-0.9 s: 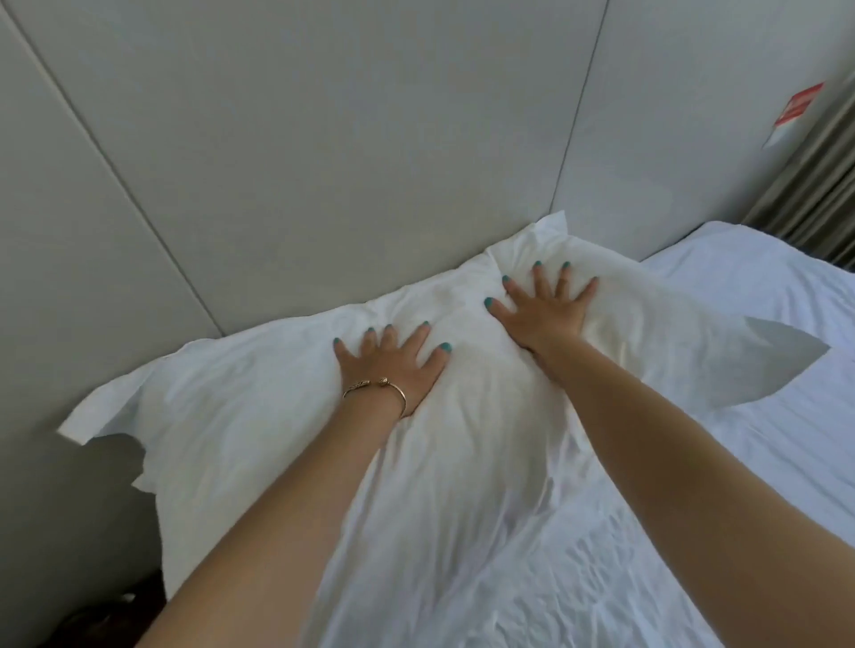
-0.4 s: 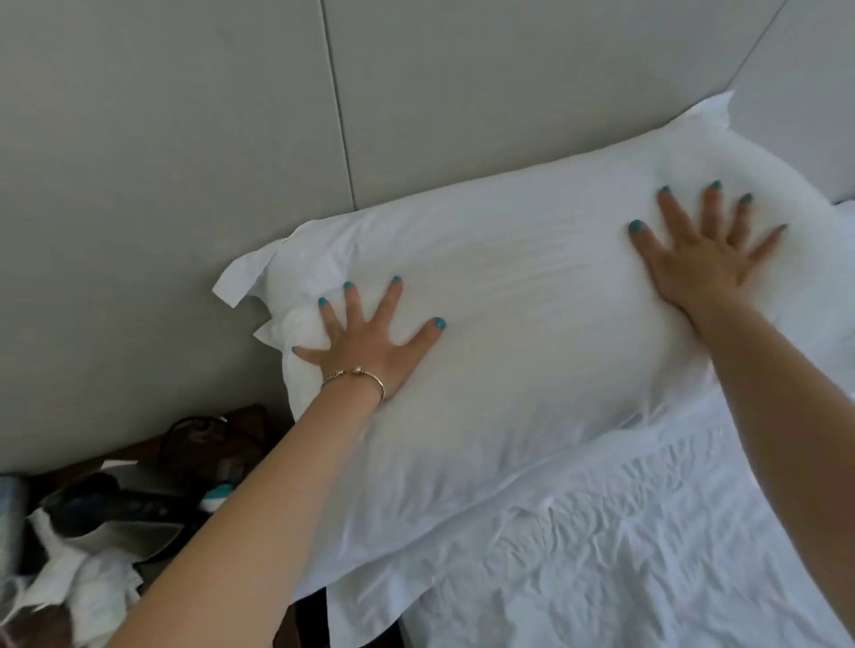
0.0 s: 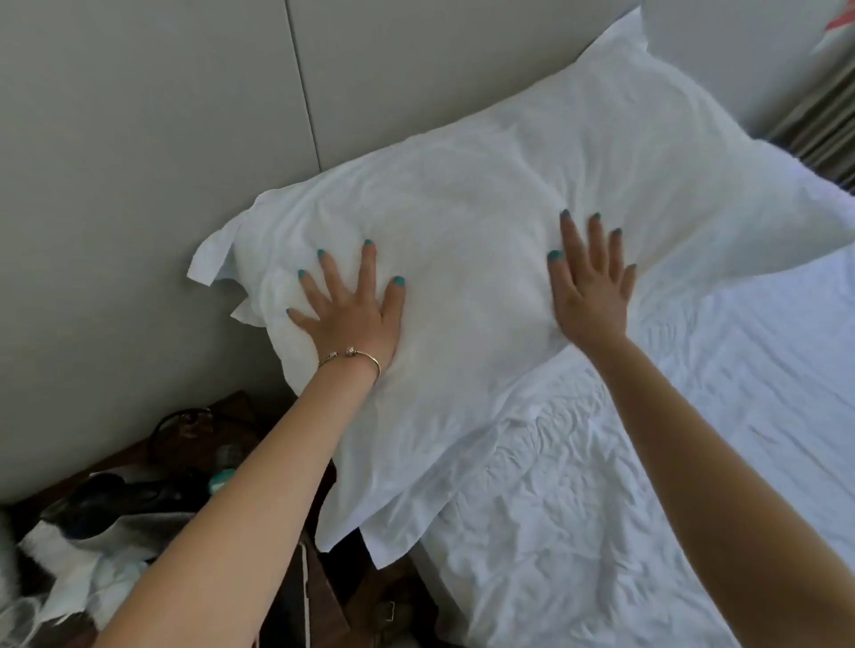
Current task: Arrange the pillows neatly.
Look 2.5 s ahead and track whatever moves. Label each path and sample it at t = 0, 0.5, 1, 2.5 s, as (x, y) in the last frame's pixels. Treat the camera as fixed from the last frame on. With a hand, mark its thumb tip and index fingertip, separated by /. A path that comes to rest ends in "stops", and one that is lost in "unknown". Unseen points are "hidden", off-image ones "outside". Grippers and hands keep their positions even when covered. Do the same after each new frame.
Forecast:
white pillow: (474, 274) (488, 256) (578, 202) (544, 236)
left hand: (399, 279)/(371, 241) (567, 403)/(579, 337) (731, 241)/(782, 158) (652, 278)/(666, 219)
right hand: (558, 257)/(564, 219) (679, 335)/(724, 289) (706, 270)/(772, 255) (710, 294)/(736, 212)

